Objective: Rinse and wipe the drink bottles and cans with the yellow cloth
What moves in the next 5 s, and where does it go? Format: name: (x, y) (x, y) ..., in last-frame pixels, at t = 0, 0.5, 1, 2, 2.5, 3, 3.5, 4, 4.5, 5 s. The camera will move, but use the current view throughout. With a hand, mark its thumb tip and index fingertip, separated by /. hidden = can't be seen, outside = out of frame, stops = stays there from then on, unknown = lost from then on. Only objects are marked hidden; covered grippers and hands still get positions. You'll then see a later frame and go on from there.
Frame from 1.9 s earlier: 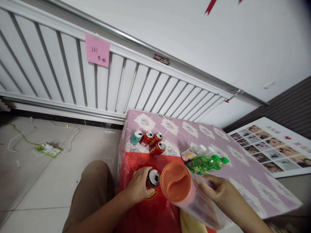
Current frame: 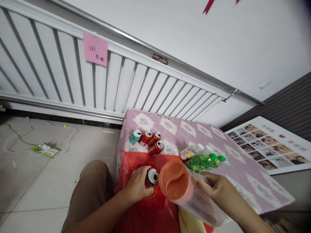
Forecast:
clear pitcher with orange lid: (189, 191) (189, 191) (189, 191) (187, 190) (184, 188) (189, 172) (193, 160) (182, 160) stops
yellow cloth: (190, 224) (190, 224) (190, 224) (190, 224) (190, 224) (190, 224) (190, 224) (190, 224) (190, 224) (191, 230)

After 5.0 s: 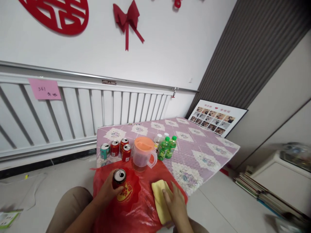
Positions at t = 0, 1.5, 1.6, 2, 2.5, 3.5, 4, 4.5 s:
dark red drink can: (119, 179) (121, 179) (122, 180) (124, 183) (124, 183) (125, 182) (124, 181) (123, 181)
yellow cloth: (162, 202) (145, 187) (144, 188) (138, 190) (138, 190) (138, 191) stops
right hand: (165, 190)/(169, 183) (146, 178)/(146, 164) (146, 178)/(144, 167) (140, 180)/(139, 169) (140, 183)/(137, 170) (139, 187)/(135, 173) stops

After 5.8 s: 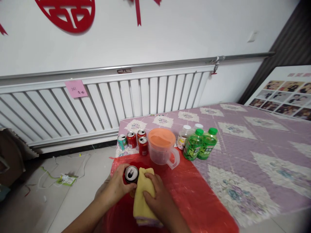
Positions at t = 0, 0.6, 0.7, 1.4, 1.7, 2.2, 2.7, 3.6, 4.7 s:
left hand: (133, 184)/(131, 167) (130, 187)/(129, 163) (131, 185)/(130, 165) (131, 184)/(127, 166) (128, 184)/(129, 164) (130, 183)/(127, 162) stops

